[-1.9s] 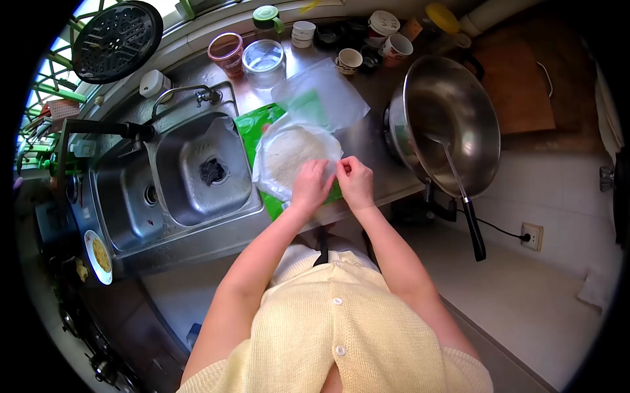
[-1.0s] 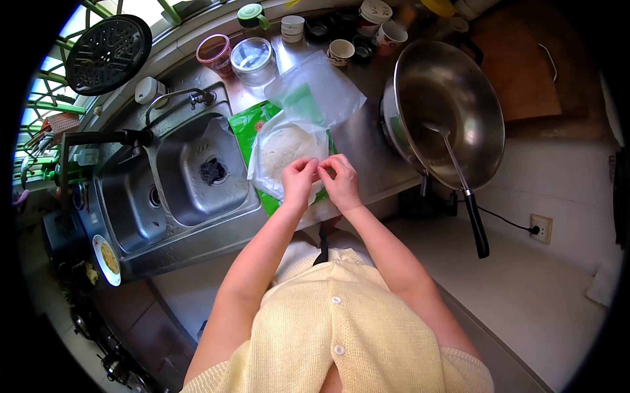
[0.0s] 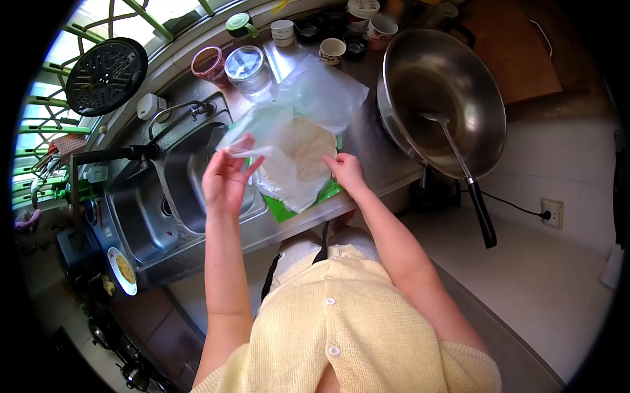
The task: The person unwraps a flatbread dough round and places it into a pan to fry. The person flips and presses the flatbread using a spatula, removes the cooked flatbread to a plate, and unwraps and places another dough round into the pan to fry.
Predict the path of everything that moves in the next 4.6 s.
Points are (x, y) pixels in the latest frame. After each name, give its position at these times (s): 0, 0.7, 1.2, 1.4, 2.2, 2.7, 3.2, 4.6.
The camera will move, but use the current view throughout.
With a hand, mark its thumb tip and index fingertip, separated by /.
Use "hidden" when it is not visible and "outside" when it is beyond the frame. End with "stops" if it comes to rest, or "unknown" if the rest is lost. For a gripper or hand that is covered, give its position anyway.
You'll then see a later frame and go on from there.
round flatbread dough: (307, 149) (327, 149) (327, 169) (330, 170) (325, 167) (327, 179) (527, 179) (433, 120)
metal spatula with black handle: (463, 164) (463, 164) (463, 164) (463, 164) (463, 164) (463, 164) (463, 164) (448, 175)
translucent plastic film sheet: (262, 140) (283, 133) (312, 80) (314, 87) stops
translucent plastic film sheet: (306, 159) (324, 161) (324, 176) (325, 177) (321, 172) (261, 160) (290, 127) (296, 137)
left hand: (218, 150)/(234, 137) (257, 145)/(262, 147) (312, 128)/(312, 101) (288, 169)/(278, 161) (306, 178)/(307, 180) (205, 156)/(225, 136) (257, 136)/(259, 135) (463, 234)/(464, 230)
right hand: (323, 157)/(331, 167) (345, 157)/(346, 163) (337, 186)/(336, 191) (344, 187)/(343, 193) (336, 173)/(348, 159) (356, 186)/(354, 175) (550, 206)/(547, 187) (462, 106)/(463, 103)

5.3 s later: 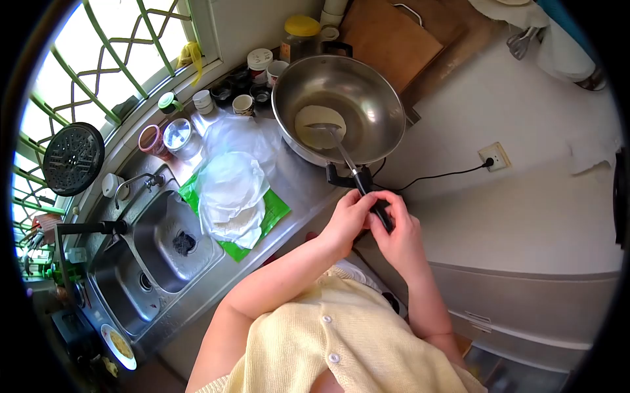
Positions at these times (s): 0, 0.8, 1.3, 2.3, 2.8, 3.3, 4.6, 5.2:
round flatbread dough: (320, 127) (322, 113) (337, 134) (327, 116) (338, 110) (339, 121) (337, 128) (316, 108)
metal spatula with black handle: (353, 168) (334, 128) (361, 162) (351, 138) (370, 128) (382, 138) (384, 128) (369, 121)
left hand: (373, 190)/(377, 197) (327, 237)/(338, 229) (326, 245)/(336, 238) (317, 253)/(328, 247) (340, 238)/(346, 232) (334, 232)/(339, 226) (340, 215)/(343, 206) (348, 214)/(360, 186)
right hand: (371, 217)/(378, 195) (360, 160)/(358, 147) (396, 196)/(398, 182) (375, 172)/(377, 160) (394, 159)/(392, 146) (412, 164)/(409, 153) (404, 150)/(409, 144) (386, 146)/(387, 132)

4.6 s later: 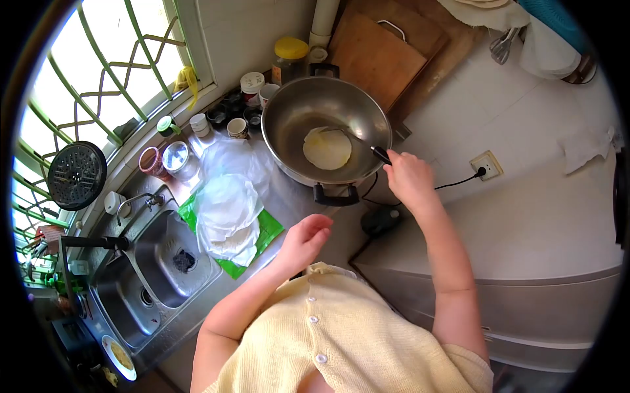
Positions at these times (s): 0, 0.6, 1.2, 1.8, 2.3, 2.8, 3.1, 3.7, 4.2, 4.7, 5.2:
round flatbread dough: (327, 148) (307, 129) (320, 150) (321, 160) (312, 150) (304, 127) (317, 145) (325, 128) (331, 146) (323, 136) (325, 148)
metal spatula with black handle: (368, 146) (354, 141) (356, 163) (357, 162) (357, 156) (346, 147) (360, 170) (367, 167) (368, 156) (357, 146) (363, 157)
left hand: (327, 233)/(330, 224) (335, 231)/(345, 205) (331, 231)/(344, 210) (327, 234)/(342, 212) (327, 234)/(342, 213) (330, 233)/(342, 208) (327, 235)/(340, 213) stops
right hand: (388, 167)/(393, 161) (371, 164)/(371, 150) (380, 186)/(379, 172) (377, 184)/(377, 170) (373, 176)/(376, 164) (363, 168)/(365, 157) (380, 192)/(381, 179) (387, 191)/(387, 179) (386, 178)/(385, 167) (374, 169)/(375, 159) (385, 183)/(384, 171)

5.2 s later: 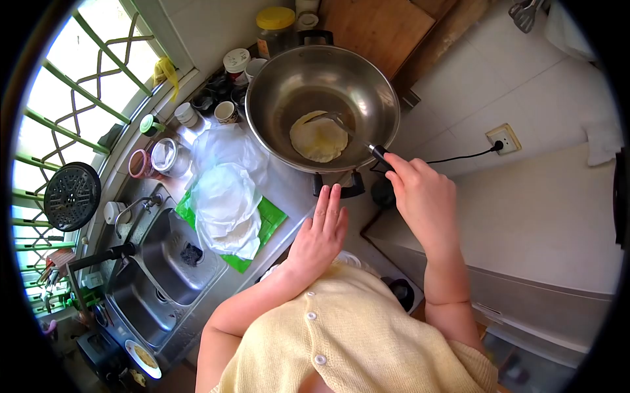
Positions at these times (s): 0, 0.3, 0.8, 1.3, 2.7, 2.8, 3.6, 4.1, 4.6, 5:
round flatbread dough: (319, 137) (321, 129) (321, 143) (311, 117) (324, 125) stops
metal spatula with black handle: (366, 143) (369, 129) (374, 156) (381, 125) (379, 145) (380, 143) (372, 159) (368, 165) (369, 158) (322, 175)
left hand: (333, 233)/(340, 208) (333, 233)/(339, 208) (332, 229)/(339, 207) (332, 228)/(338, 208) (336, 236)/(345, 211) (336, 238)/(346, 214) (340, 255)/(351, 233) (331, 260)/(339, 239) (324, 254)/(330, 231) (321, 251)/(326, 222)
right hand: (393, 175)/(393, 160) (389, 153)/(390, 140) (403, 187)/(401, 171) (405, 154)/(404, 140) (407, 174)/(403, 161) (406, 175)/(404, 162) (394, 210)/(379, 201) (392, 216)/(375, 203) (391, 203)/(373, 190) (361, 201)/(336, 195)

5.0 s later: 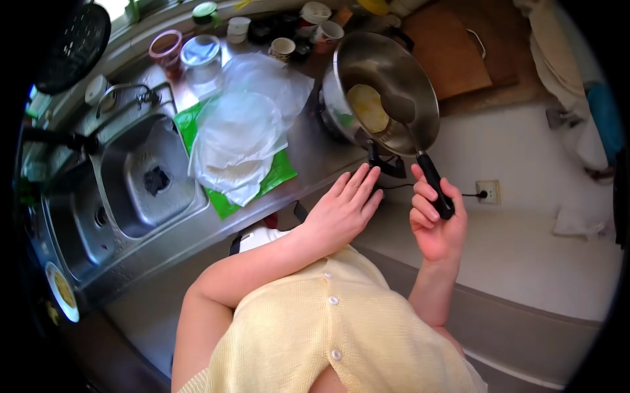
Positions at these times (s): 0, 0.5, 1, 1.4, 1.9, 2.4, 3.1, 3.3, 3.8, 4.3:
metal spatula with black handle: (416, 145) (375, 132) (357, 127) (321, 118) (326, 119) (429, 136) (474, 146) (476, 137) (460, 147) (446, 155)
left hand: (359, 216)/(378, 189) (347, 208)/(357, 180) (308, 184)/(299, 151) (283, 182)/(276, 157) (293, 183)/(288, 157) (374, 204)/(395, 180) (392, 197)/(407, 176) (391, 199)/(407, 176) stops
right hand: (444, 179)/(418, 167) (426, 149)/(386, 143) (400, 138)/(372, 139) (345, 129)/(327, 133) (346, 143)/(331, 145) (448, 195)/(433, 165) (469, 167)/(477, 163) (477, 165)/(482, 158) (467, 184)/(470, 177) (460, 196)/(458, 190)

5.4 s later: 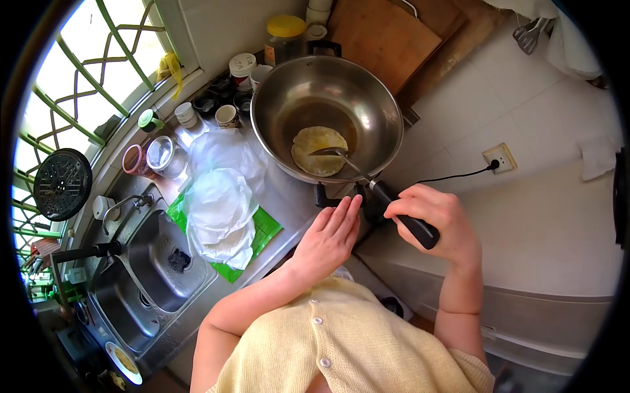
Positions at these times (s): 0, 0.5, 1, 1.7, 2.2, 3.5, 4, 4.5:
round flatbread dough: (320, 151) (311, 118) (315, 121) (315, 121) (315, 121) (307, 99) (329, 131) (330, 136)
metal spatula with black handle: (365, 176) (353, 147) (355, 183) (352, 183) (372, 184) (345, 137) (384, 162) (394, 176)
right hand: (399, 220)/(392, 210) (378, 191)/(371, 179) (385, 230)/(374, 214) (372, 233)/(371, 213) (381, 223)/(390, 212) (376, 152)/(364, 157) (401, 212)/(406, 177) (423, 223)/(420, 200)

